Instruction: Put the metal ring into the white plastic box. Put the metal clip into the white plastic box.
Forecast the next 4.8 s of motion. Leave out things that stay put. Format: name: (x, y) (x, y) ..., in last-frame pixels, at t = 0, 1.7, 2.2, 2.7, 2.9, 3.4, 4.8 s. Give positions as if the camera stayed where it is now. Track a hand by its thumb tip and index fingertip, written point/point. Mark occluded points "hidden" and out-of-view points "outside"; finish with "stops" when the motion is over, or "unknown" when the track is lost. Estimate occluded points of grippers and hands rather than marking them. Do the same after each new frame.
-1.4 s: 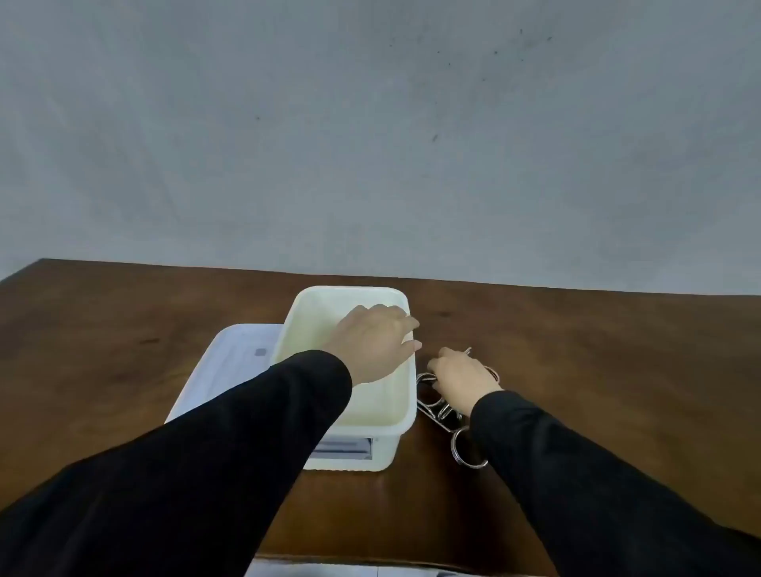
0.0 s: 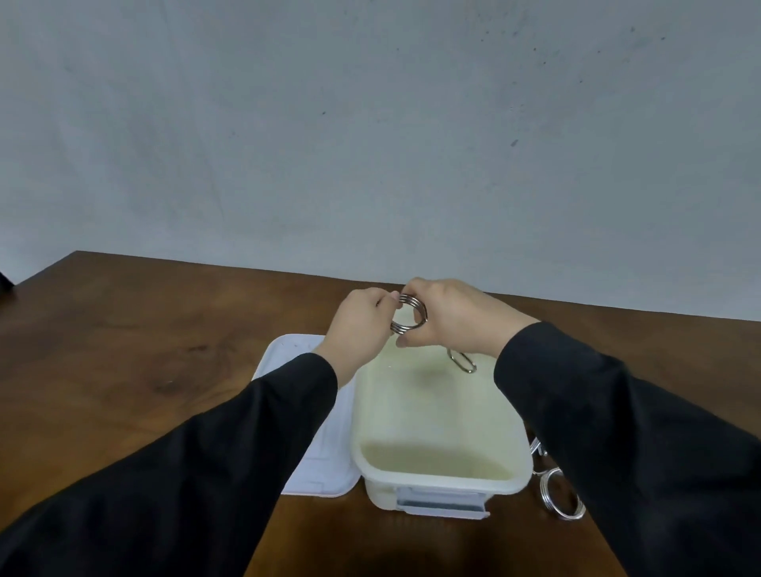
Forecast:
metal spring clip: (423, 321) (407, 383) stops
metal spring clip: (554, 482) (556, 480) (551, 462) (566, 326) (469, 312) (399, 360) (409, 376)
left hand: (391, 289)/(402, 311) (350, 407)/(350, 387) unknown
right hand: (398, 339)/(405, 304) (555, 469)/(545, 453) (539, 457)/(538, 456) (548, 313)/(576, 339) (469, 302)/(491, 320) (405, 348)/(411, 352) (538, 398)/(555, 400)

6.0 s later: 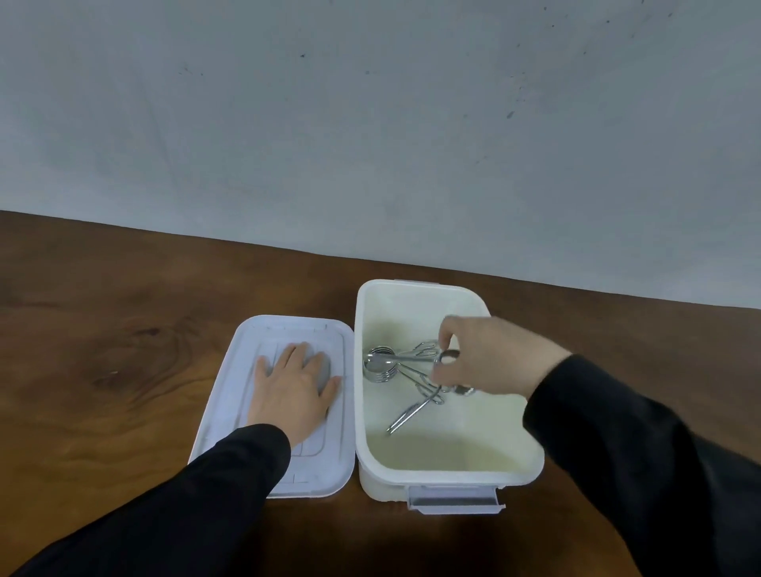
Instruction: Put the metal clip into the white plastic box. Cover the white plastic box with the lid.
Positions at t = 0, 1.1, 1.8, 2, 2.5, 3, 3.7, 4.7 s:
metal spring clip: (440, 375) (422, 442) (422, 442) (422, 442) (422, 442) (422, 442) (422, 442) hidden
metal spring clip: (526, 381) (526, 381) (527, 368) (554, 300) (454, 374) (428, 432) (426, 434) (380, 421)
left hand: (335, 374)/(325, 362) (334, 373)/(325, 361) (333, 376)/(324, 359) (334, 376)/(322, 358) (332, 373)/(323, 361) (334, 373)/(325, 362) (335, 374)/(325, 364) (308, 498)/(298, 507)
right hand: (434, 372)/(446, 357) (503, 271)/(508, 295) (533, 363)/(525, 367) (559, 296)/(561, 305) (464, 363)/(484, 377) (420, 408)/(436, 406) (418, 428)/(436, 422) (384, 418)/(438, 441)

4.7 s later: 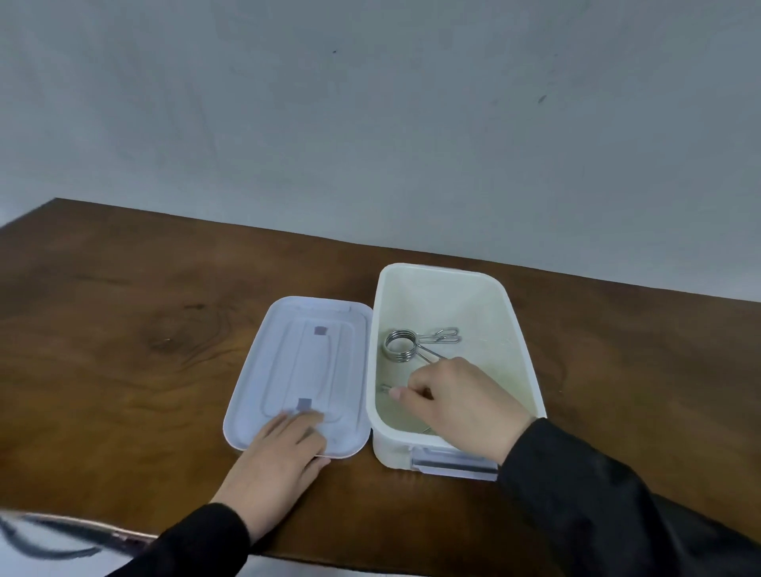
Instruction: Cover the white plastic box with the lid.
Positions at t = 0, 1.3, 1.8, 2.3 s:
white plastic lid: (304, 372) (454, 338) (456, 354) (453, 354)
left hand: (325, 458)/(316, 465) (390, 357)/(370, 313) (397, 389)/(368, 334) (461, 492)/(494, 398)
right hand: (393, 386)/(442, 409) (508, 310)/(502, 306) (506, 326)/(503, 323) (436, 277)/(449, 265)

